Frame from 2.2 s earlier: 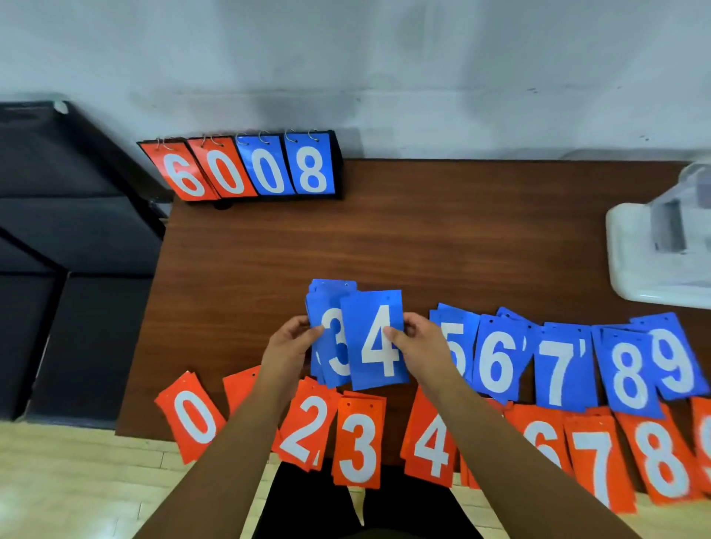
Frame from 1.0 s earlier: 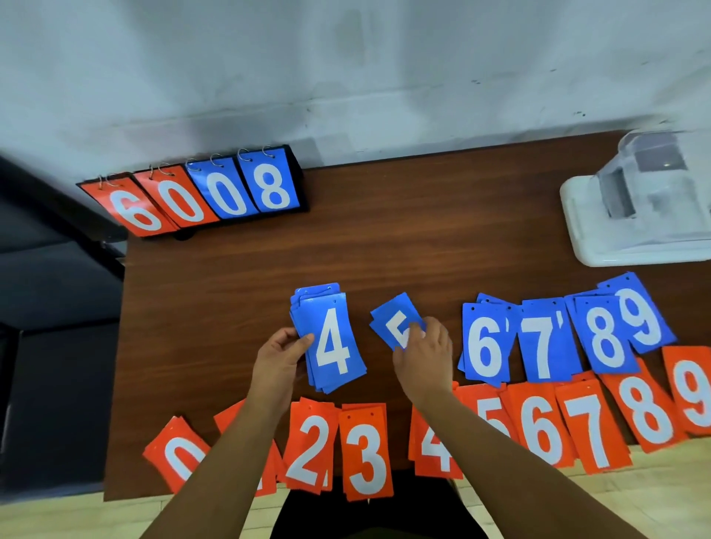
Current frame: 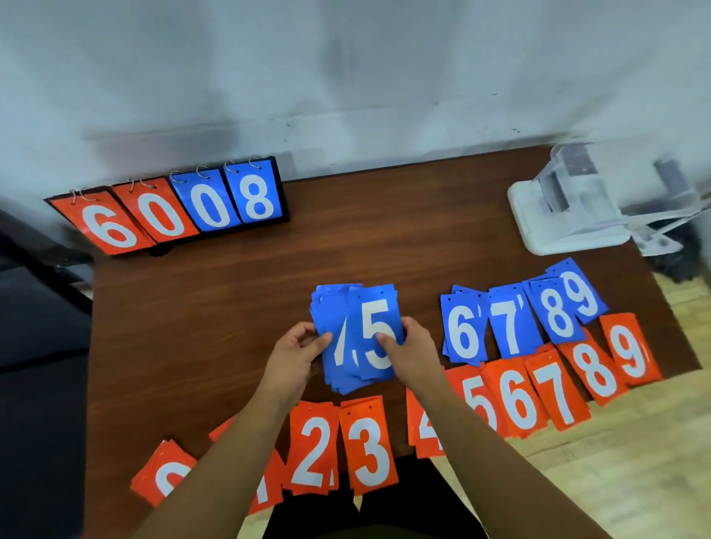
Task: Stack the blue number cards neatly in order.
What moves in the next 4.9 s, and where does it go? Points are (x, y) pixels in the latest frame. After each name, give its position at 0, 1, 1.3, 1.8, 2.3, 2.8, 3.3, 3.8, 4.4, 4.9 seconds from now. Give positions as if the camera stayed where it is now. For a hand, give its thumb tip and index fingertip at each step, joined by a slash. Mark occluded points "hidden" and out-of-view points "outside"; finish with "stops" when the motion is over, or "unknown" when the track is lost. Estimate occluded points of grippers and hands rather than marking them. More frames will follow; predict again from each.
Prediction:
stack of blue number cards: (337, 338) (403, 339) (396, 338) (395, 337) (457, 314) (480, 309) (488, 314) (455, 323) (445, 320) (500, 307)
blue number 6 cards: (463, 327) (443, 321) (438, 327) (451, 305) (470, 318) (504, 309) hidden hidden hidden hidden
blue number 7 cards: (512, 321) (512, 321) (512, 321) (512, 321) (512, 321) (512, 321) (504, 318) (473, 320) (474, 312) hidden
blue number 8 cards: (554, 310) (554, 310) (554, 310) (554, 310) (554, 310) (554, 310) (554, 310) (554, 310) (554, 310) (547, 295)
left hand: (330, 336)/(330, 331) (391, 339)/(385, 336) (387, 341)/(379, 338) (385, 338)/(375, 337) (457, 316)/(450, 311) (478, 306)/(471, 301) (481, 310)/(470, 306) (449, 320)/(435, 318) (439, 317)/(432, 311) (489, 303)/(482, 295)
right hand: (378, 328)/(388, 322) (440, 347)/(441, 323) (441, 334)/(467, 308) (465, 296)/(468, 296) (483, 309)/(483, 306) (523, 306)/(520, 306) (528, 308)/(523, 308) (493, 331)/(511, 304) (505, 302)/(506, 293) (555, 297)/(562, 288)

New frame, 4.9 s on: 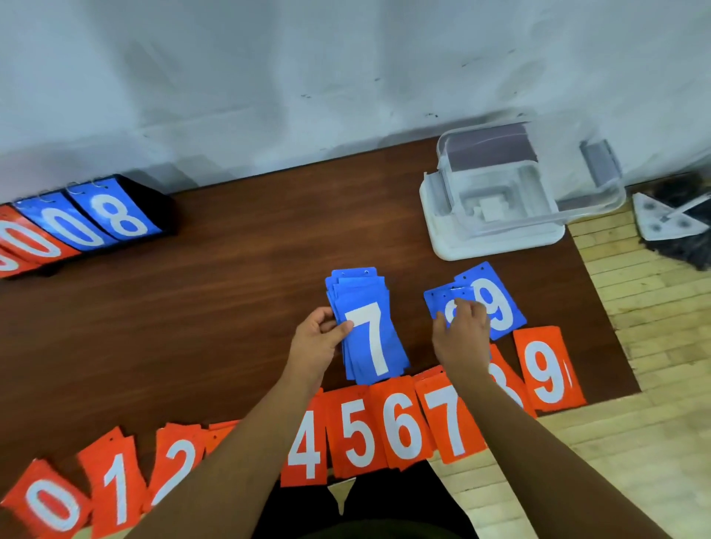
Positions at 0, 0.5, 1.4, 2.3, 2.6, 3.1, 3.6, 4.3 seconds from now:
stack of blue number cards: (366, 327) (352, 328) (340, 323) (381, 328) (372, 325) (345, 325) (265, 346) (251, 314)
blue number 8 cards: (450, 307) (438, 313) (396, 300) hidden hidden hidden hidden hidden
blue number 9 card: (492, 300) (492, 300) (492, 300) (480, 295) (450, 283) hidden hidden hidden
left hand: (351, 324)/(347, 314) (338, 325)/(332, 315) (328, 321)/(324, 312) (368, 320)/(360, 312) (358, 317)/(350, 312) (325, 319)/(323, 310) (238, 330)/(228, 292) (215, 312)/(215, 296)
right hand: (439, 313)/(456, 301) (419, 327)/(435, 307) (405, 295)/(407, 284) (470, 310)/(510, 286) (460, 274)/(465, 280) (359, 316)/(365, 313) (269, 335)/(269, 323) (260, 304)/(278, 287)

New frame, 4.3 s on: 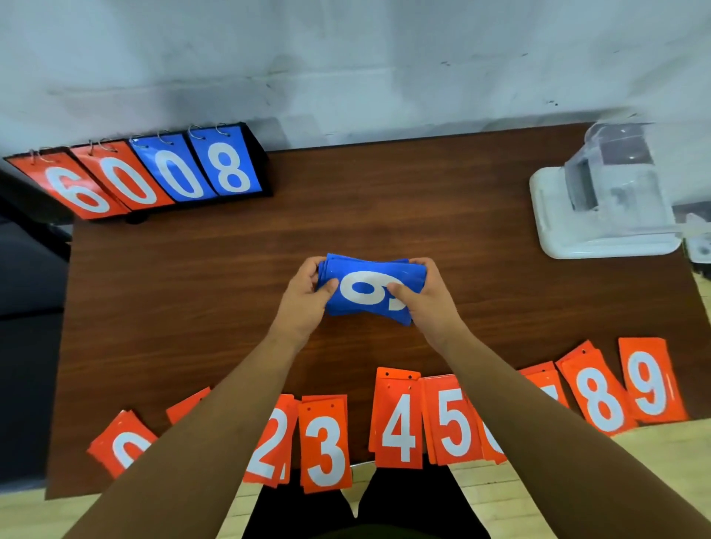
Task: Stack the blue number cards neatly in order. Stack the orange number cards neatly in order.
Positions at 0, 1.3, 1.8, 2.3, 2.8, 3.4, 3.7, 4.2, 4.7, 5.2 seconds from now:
stack of blue number cards: (370, 289) (365, 307) (407, 289) (555, 233) (661, 179) (574, 210) stops
orange card stack with 0 on top: (123, 442) (123, 442) (123, 442) (123, 442) (123, 442) (123, 442) (123, 442) (123, 442) (146, 451) (165, 444)
left hand: (335, 283)/(338, 266) (336, 281)/(341, 264) (376, 269)/(380, 254) (564, 207)/(552, 193) (624, 187)/(606, 160) (623, 194)/(598, 159) (597, 174)/(583, 152) (255, 288)/(249, 283) (97, 462)/(89, 465) (128, 473)/(112, 487)
right hand: (389, 280)/(403, 264) (385, 313)/(386, 301) (417, 314)/(414, 300) (611, 232)/(602, 224) (709, 172)/(705, 171) (598, 205)/(604, 200) (648, 163)/(641, 154) (382, 238)/(377, 208) (144, 390)/(138, 374) (115, 437)/(110, 412)

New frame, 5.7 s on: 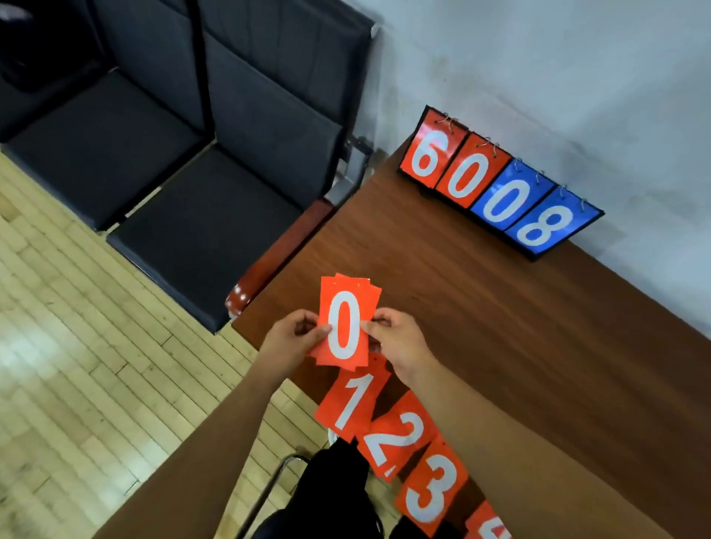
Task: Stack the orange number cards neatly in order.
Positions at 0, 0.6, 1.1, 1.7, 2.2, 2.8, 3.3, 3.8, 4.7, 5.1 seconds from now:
orange card stack with 0 on top: (347, 322) (437, 383) (436, 368) (474, 399) (496, 437) (513, 437) (540, 450) (555, 494) (565, 506) (595, 520)
orange number 1 cards: (352, 400) (365, 379) (383, 350) hidden hidden hidden hidden hidden hidden hidden
orange number 2 cards: (397, 437) (397, 437) (397, 437) (397, 437) (407, 434) (442, 399) hidden hidden hidden hidden
orange number 3 cards: (432, 486) (432, 486) (432, 486) (432, 486) (432, 486) (432, 486) (432, 486) (436, 482) (518, 470) hidden
left hand: (331, 323)/(325, 325) (374, 380)/(346, 360) (396, 325)/(388, 317) (426, 370)/(415, 362) (411, 427)/(391, 398) (455, 391)/(425, 362) (524, 422)/(518, 422) (457, 475)/(428, 425) (561, 477)/(529, 440) (573, 496)/(557, 472)
right hand: (363, 319)/(361, 315) (454, 381)/(454, 377) (454, 365)/(450, 359) (493, 398)/(489, 392) (518, 440)/(512, 432) (531, 438)/(522, 427) (548, 444)/(539, 431) (574, 496)/(567, 486) (584, 504)/(570, 492) (603, 514)/(598, 502)

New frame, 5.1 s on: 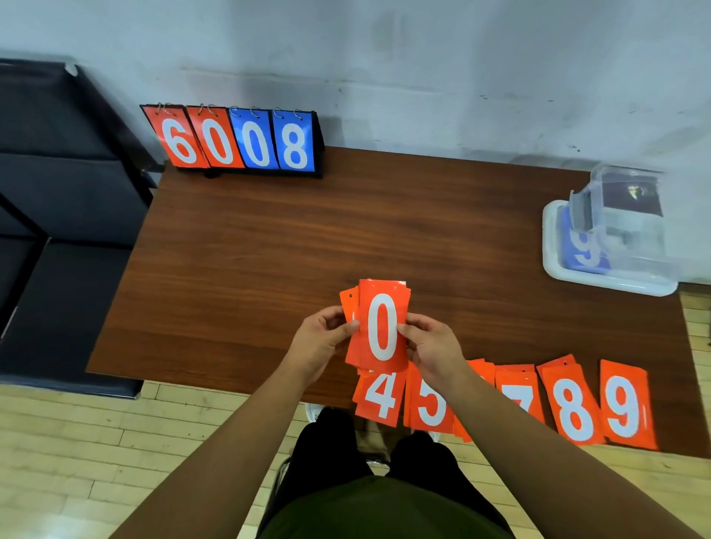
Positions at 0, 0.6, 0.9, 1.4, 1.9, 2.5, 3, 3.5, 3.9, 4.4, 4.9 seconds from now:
orange card stack with 0 on top: (380, 326) (444, 344) (450, 348) (426, 338) (437, 328) (494, 353) (513, 363) (500, 333) (521, 340) (554, 351) (571, 370)
orange number 4 cards: (380, 396) (383, 380) (380, 377) (372, 329) hidden hidden hidden hidden hidden hidden hidden
orange number 5 cards: (429, 401) (429, 401) (429, 401) (429, 401) (429, 401) (429, 401) (425, 385) (442, 335) (489, 338) hidden hidden
orange number 6 cards: (480, 373) (480, 373) (480, 373) (480, 373) (480, 373) (480, 373) (480, 373) (480, 373) (480, 373) (480, 373) (476, 397)
left hand: (359, 320)/(359, 313) (389, 378)/(350, 346) (381, 379)/(353, 350) (374, 330)/(369, 320) (418, 320)/(415, 309) (426, 349)/(405, 340) (421, 368)/(410, 362) (446, 314)/(424, 302) (511, 317)/(495, 314) (501, 341)/(489, 343) (476, 392)/(441, 367)
right hand: (399, 321)/(397, 315) (465, 339)/(462, 335) (470, 345)/(469, 341) (447, 337)/(441, 332) (456, 327)/(454, 321) (514, 355)/(512, 349) (533, 361)/(530, 355) (522, 335)/(512, 329) (541, 337)/(535, 332) (578, 346)/(573, 337) (595, 362)/(590, 353)

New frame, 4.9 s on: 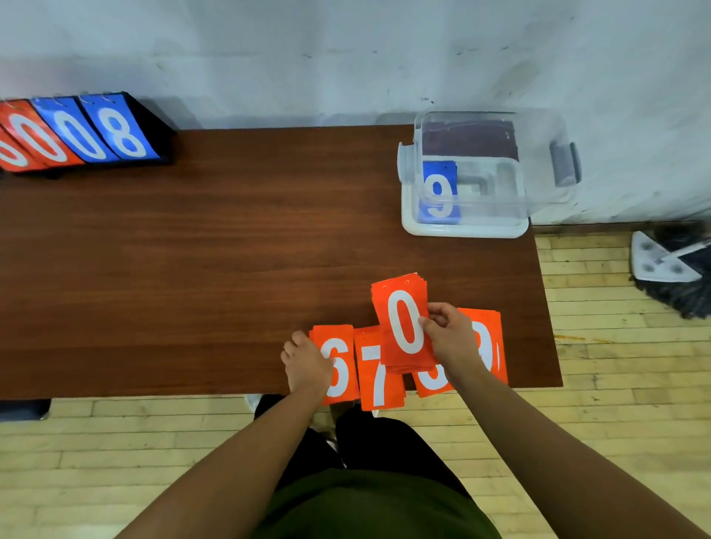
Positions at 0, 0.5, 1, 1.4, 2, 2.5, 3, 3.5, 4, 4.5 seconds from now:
orange card stack with 0 on top: (404, 322) (386, 312) (374, 304) (434, 309) (439, 316) (384, 295) (415, 310) (446, 328) (491, 317) (477, 317)
orange number 6 cards: (334, 363) (305, 315) hidden hidden hidden hidden hidden hidden hidden hidden
orange number 7 cards: (379, 371) (379, 371) (379, 371) (379, 366) (364, 339) (341, 307) hidden hidden hidden hidden
orange number 8 cards: (431, 379) (431, 379) (431, 379) (431, 379) (431, 379) (431, 379) (431, 379) (431, 379) (429, 356) (395, 320)
left hand: (335, 359)/(301, 340) (289, 307)/(288, 306) (364, 294)/(356, 289) (367, 339)/(358, 322) (350, 326)/(347, 320) (355, 276)/(338, 269) (379, 291)/(384, 292) (428, 310)/(426, 310) (418, 347)/(400, 303) (371, 310)/(371, 300)
right hand: (420, 311)/(424, 303) (404, 307)/(404, 300) (391, 293)/(390, 289) (452, 301)/(453, 297) (457, 307)/(458, 305) (401, 286)/(400, 280) (433, 301)/(435, 297) (463, 320)/(459, 319) (511, 312)/(510, 311) (495, 314)/(495, 312)

